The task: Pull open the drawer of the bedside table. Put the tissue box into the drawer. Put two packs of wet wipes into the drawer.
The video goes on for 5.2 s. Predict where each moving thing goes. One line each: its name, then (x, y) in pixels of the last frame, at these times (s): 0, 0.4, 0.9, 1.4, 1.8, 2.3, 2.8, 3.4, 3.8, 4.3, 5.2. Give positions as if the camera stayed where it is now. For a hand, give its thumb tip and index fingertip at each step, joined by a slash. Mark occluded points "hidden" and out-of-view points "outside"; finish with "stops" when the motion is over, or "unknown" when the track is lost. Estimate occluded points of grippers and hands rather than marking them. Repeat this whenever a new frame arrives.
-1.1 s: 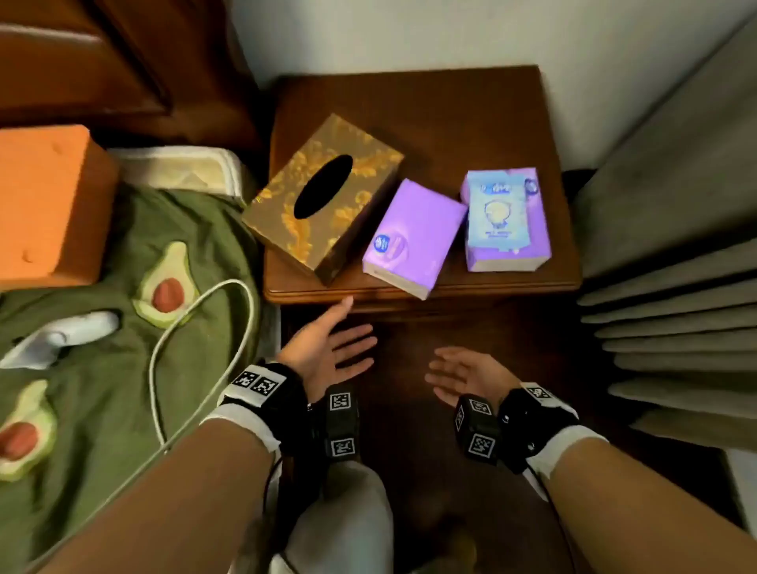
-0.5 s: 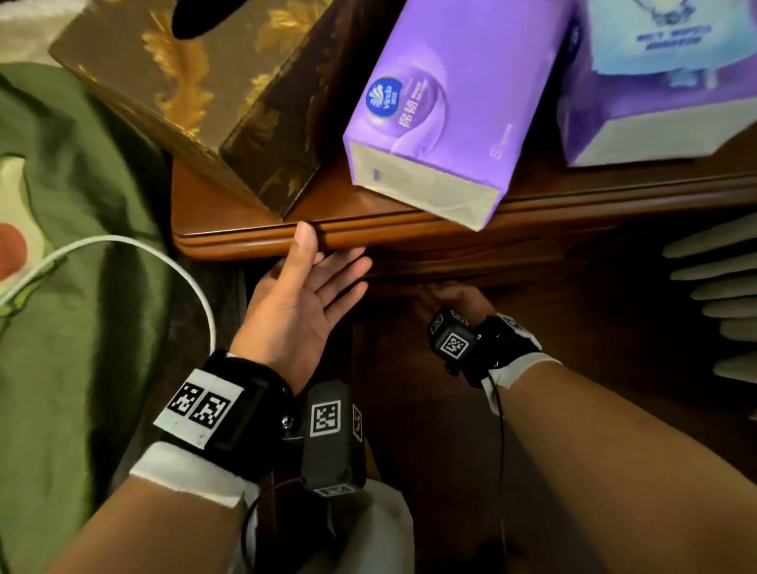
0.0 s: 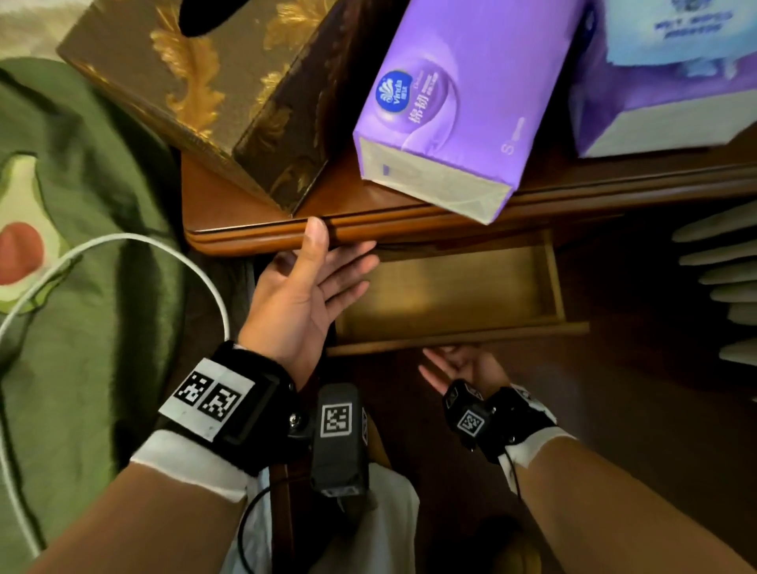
gold floral tissue box: (225, 71) (225, 71) (225, 71) outside (70, 231) (461, 342) (434, 312) (431, 327) (431, 327) (431, 327) hidden
lower wooden drawer: (447, 296) (440, 335) stops
upper wooden drawer: hidden hidden hidden hidden hidden hidden hidden hidden (443, 243) (480, 265) (490, 304)
left hand: (319, 229)/(340, 245) (320, 223)/(344, 265) outside/(238, 154) (47, 31)/(98, 143) (7, 311)/(105, 275) (341, 377)/(346, 372) (343, 372)/(347, 383) (344, 329)/(358, 327) (266, 202)/(319, 241) (259, 204)/(292, 241) (342, 130)/(335, 188)
right hand: (446, 366)/(445, 348) (456, 403)/(443, 404) outside outside unknown

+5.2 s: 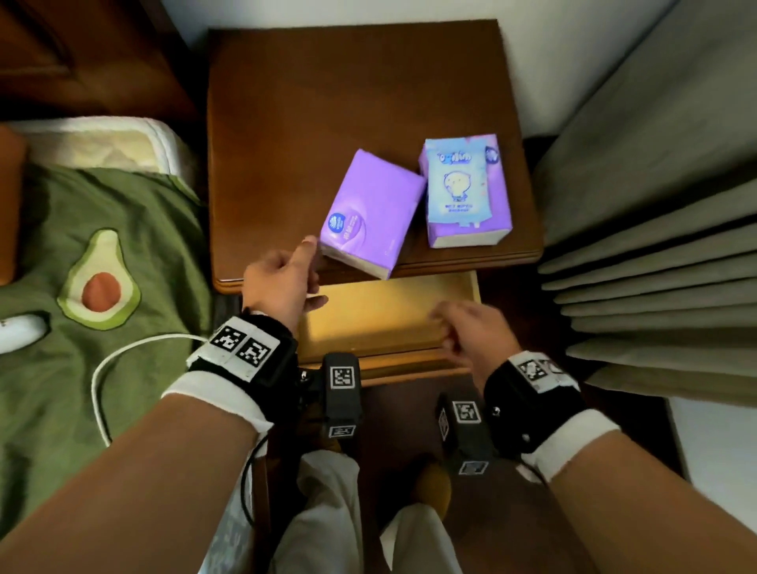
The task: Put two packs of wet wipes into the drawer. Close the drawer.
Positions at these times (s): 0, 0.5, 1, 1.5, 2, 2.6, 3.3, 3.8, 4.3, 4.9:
purple tissue pack: (373, 213) (375, 208) (340, 191) (372, 320) (343, 316) (328, 313) (335, 306) (335, 306) (335, 306) hidden
purple tissue pack: (468, 198) (463, 194) (449, 184) (464, 291) (414, 320) (381, 307) (388, 303) (388, 303) (388, 303) hidden
light blue wet wipes packet: (457, 181) (446, 173) (429, 162) (465, 294) (412, 304) (376, 306) (432, 301) (438, 302) (438, 302) hidden
lower wooden drawer: (396, 376) (396, 376) (396, 376) (396, 376) (396, 376) (396, 376) (396, 376) (396, 376) (396, 376) (389, 327)
upper wooden drawer: (384, 320) (384, 320) (384, 320) (384, 320) (384, 320) (384, 320) (384, 320) (387, 323) (385, 306) (372, 285)
left hand: (311, 236)/(307, 264) (404, 212)/(344, 220) (345, 195)/(326, 203) (366, 337)/(364, 324) (330, 301)/(328, 309) (319, 324)/(296, 309) (354, 326)/(362, 334) (365, 357)/(368, 371) (348, 352)/(355, 331) (334, 306)/(340, 279)
right hand: (434, 304)/(434, 318) (458, 194)/(471, 212) (435, 152)/(444, 195) (466, 313)/(462, 314) (415, 307)/(430, 319) (381, 306)/(412, 296) (439, 305)/(442, 300) (476, 333)/(463, 335) (456, 366)/(447, 332) (413, 385)/(409, 382)

